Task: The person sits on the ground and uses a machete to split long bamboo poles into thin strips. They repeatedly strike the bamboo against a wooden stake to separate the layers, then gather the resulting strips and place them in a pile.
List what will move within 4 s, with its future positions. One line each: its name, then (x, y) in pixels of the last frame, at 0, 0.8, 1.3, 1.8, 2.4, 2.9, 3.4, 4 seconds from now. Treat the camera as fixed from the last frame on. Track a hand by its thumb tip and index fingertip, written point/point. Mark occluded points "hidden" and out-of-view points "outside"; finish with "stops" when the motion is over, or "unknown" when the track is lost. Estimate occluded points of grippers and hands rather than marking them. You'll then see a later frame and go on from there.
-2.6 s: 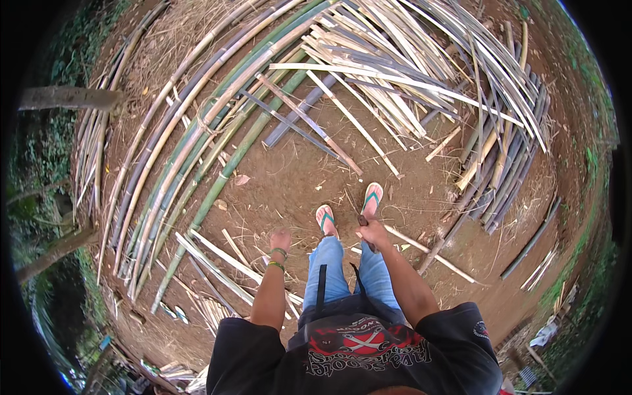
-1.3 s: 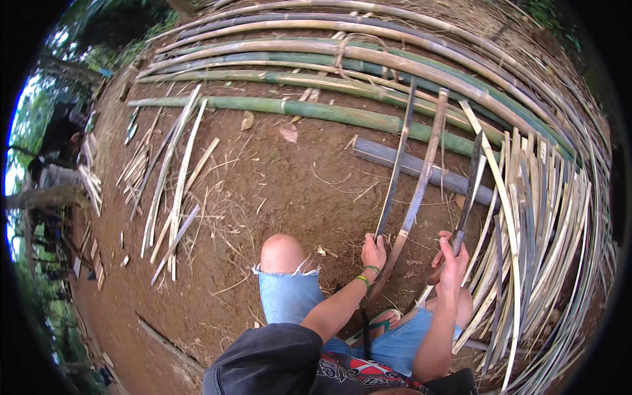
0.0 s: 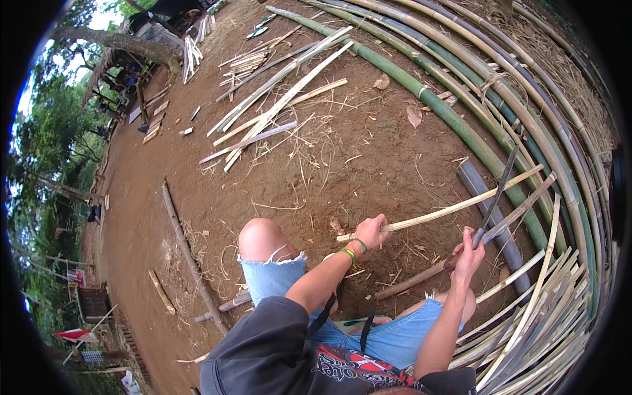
machete: (493, 204) (422, 172) (421, 176) (434, 216) (386, 213) (370, 218) (373, 221) (401, 248)
bamboo strip with dark gray skin: (449, 209) (320, 149) (328, 162) (293, 101) (311, 132) (340, 188) (328, 199) (37, 209)
left hand: (389, 232)/(383, 225) (269, 192)/(266, 188) (283, 186)/(293, 171) (203, 99)/(252, 75) (80, 176)/(138, 123) (80, 179)/(115, 175) (104, 197)/(156, 177) (161, 282)/(197, 269)
right hand: (469, 230)/(466, 231) (404, 198)/(403, 202) (408, 223)/(416, 226) (416, 237)/(423, 250) (364, 253)/(369, 252) (343, 261)/(353, 264) (353, 259)/(358, 263) (390, 254)/(389, 265)

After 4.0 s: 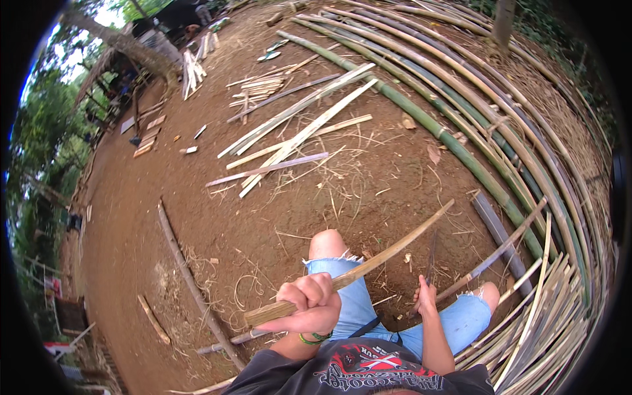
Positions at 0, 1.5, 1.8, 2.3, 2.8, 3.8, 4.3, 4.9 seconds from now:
machete: (431, 269) (427, 267) (426, 265) (428, 264) (424, 276) (509, 251) (527, 281) (526, 266)
bamboo strip with dark gray skin: (380, 259) (254, 268) (253, 267) (253, 267) (242, 264) (453, 188) (451, 199) (451, 199)
bamboo strip with brown and purple skin: (489, 261) (489, 261) (489, 261) (489, 261) (489, 261) (489, 261) (498, 255) (503, 248)
left hand: (251, 328)/(299, 305) (204, 325)/(237, 295) (203, 325)/(236, 294) (202, 323)/(235, 293) (186, 316)/(219, 286) (383, 204)/(394, 220) (432, 298)/(427, 291) (430, 274)/(423, 280)
right hand: (421, 274)/(420, 285) (415, 266)/(416, 273) (414, 266)/(415, 273) (414, 265)/(415, 272) (412, 269)/(413, 274) (488, 266)/(485, 272) (508, 291)/(503, 295) (506, 278)/(499, 284)

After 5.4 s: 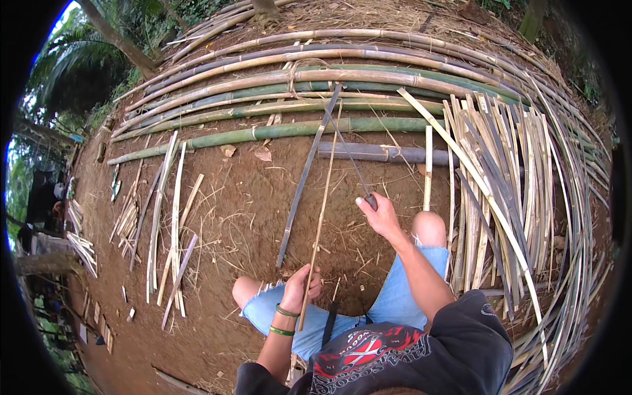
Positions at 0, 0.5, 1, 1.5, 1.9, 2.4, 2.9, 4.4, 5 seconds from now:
machete: (357, 173) (304, 205) (295, 216) (226, 305) (270, 281) (326, 248) (325, 215) (286, 210) (267, 184)
bamboo strip with dark gray skin: (306, 170) (306, 170) (306, 170) (306, 170) (306, 170) (306, 170) (306, 170) (301, 174) (237, 163)
bamboo strip with brown and purple skin: (322, 212) (272, 222) (204, 272) (221, 287) (233, 266) (230, 250) (120, 326) hidden outside
left hand: (305, 264)/(318, 272) (205, 307)/(231, 284) (127, 358)/(136, 321) outside/(196, 377) outside/(197, 383) (174, 392)/(188, 378) outside/(138, 387) outside outside
right hand: (359, 200)/(370, 209) (323, 248)/(339, 253) (321, 278)/(328, 282) (304, 335)/(315, 328) (312, 309)/(325, 308) (335, 261)/(344, 275) (333, 236)/(339, 250) (281, 205)/(281, 218) (271, 192)/(279, 205)

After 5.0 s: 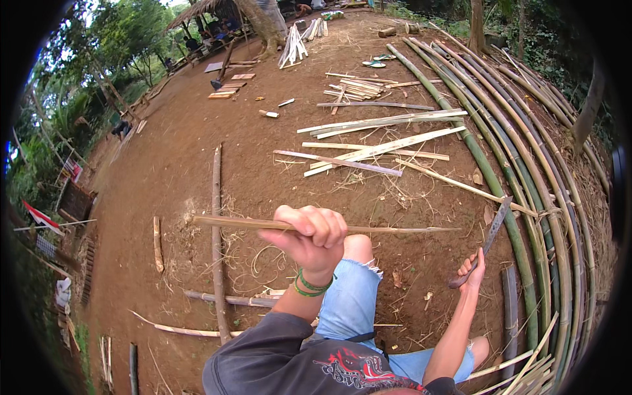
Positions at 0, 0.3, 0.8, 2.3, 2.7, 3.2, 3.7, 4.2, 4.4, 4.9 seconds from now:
machete: (489, 242) (475, 259) (444, 272) (432, 284) (448, 277) (442, 273) (456, 276) (453, 268) (447, 273) (444, 261)
bamboo strip with brown and purple skin: (355, 230) (393, 232) (406, 230) (447, 249) (447, 248) (444, 243) (453, 237) (459, 218) (469, 208) (464, 216)
left hand: (254, 236)/(305, 231) (322, 226)/(370, 227) (349, 225)/(393, 238) (331, 266)/(376, 259) (334, 255)/(377, 251) (334, 247)/(376, 244) (347, 216)/(390, 221) (377, 158)/(406, 162) (402, 134)/(424, 152) (400, 154)/(411, 184)
right hand: (484, 248)/(474, 259) (465, 277)/(457, 285) (435, 301)/(426, 312) (430, 297)/(422, 306) (443, 292)/(434, 306) (441, 287)/(434, 300) (450, 288)/(442, 301) (446, 287)/(431, 299) (441, 288)/(425, 299) (438, 278)/(427, 291)

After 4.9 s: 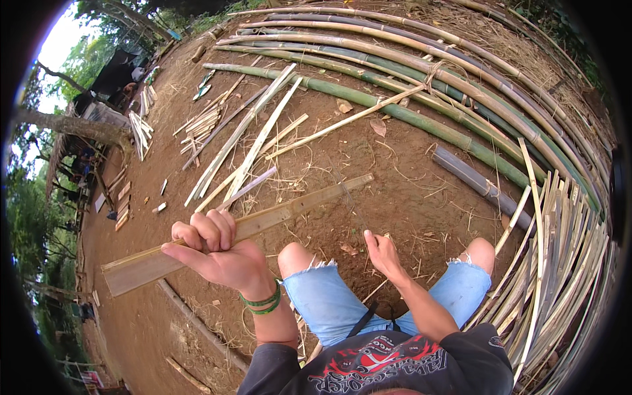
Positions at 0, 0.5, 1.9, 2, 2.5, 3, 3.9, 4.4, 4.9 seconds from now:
machete: (357, 215) (386, 203) (383, 211) (356, 219) (348, 195) (351, 206) (377, 201) (371, 211) (363, 216)
bamboo strip with brown and purple skin: (279, 213) (292, 215) (280, 195) (282, 192) (287, 188) (285, 186) (268, 169) (256, 175) (249, 177)
left hand: (159, 249)/(198, 249) (161, 254)/(199, 256) (139, 229)/(179, 205) (143, 224)/(186, 199) (146, 221)/(183, 190) (145, 211)/(183, 194) (138, 158)/(154, 162) (140, 167)/(149, 169) (139, 171)/(154, 157)
right hand: (364, 235)/(368, 250) (387, 220)/(390, 238) (385, 232)/(383, 250) (368, 238)/(368, 255) (360, 224)/(362, 243) (364, 220)/(366, 234) (380, 215)/(380, 234) (376, 228)/(374, 246) (371, 234)/(369, 253)

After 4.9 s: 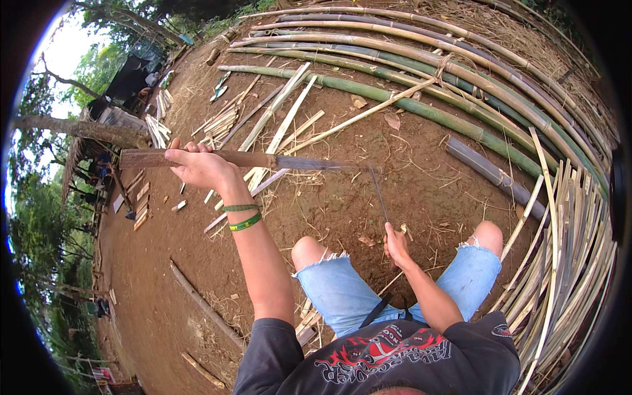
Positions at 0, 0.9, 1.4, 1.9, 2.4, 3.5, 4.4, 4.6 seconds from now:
machete: (381, 205) (312, 192) (348, 179) (332, 194) (366, 201) (381, 194) (391, 182) (394, 186)
bamboo strip with brown and purple skin: (272, 161) (296, 169) (313, 173) (317, 182) (318, 180) (304, 195) (301, 185) (298, 184)
left hand: (166, 154)/(180, 143) (194, 173)/(219, 160) (203, 204)/(234, 180) (201, 226)/(251, 200) (199, 224)/(245, 202) (191, 245)/(224, 215) (174, 229)/(187, 201) (171, 221)/(186, 195)
right hand: (389, 222)/(386, 241) (343, 233)/(347, 245) (363, 220)/(366, 236) (363, 227)/(367, 242) (375, 220)/(377, 239) (387, 211)/(392, 229) (391, 203)/(395, 217) (397, 203)/(401, 218)

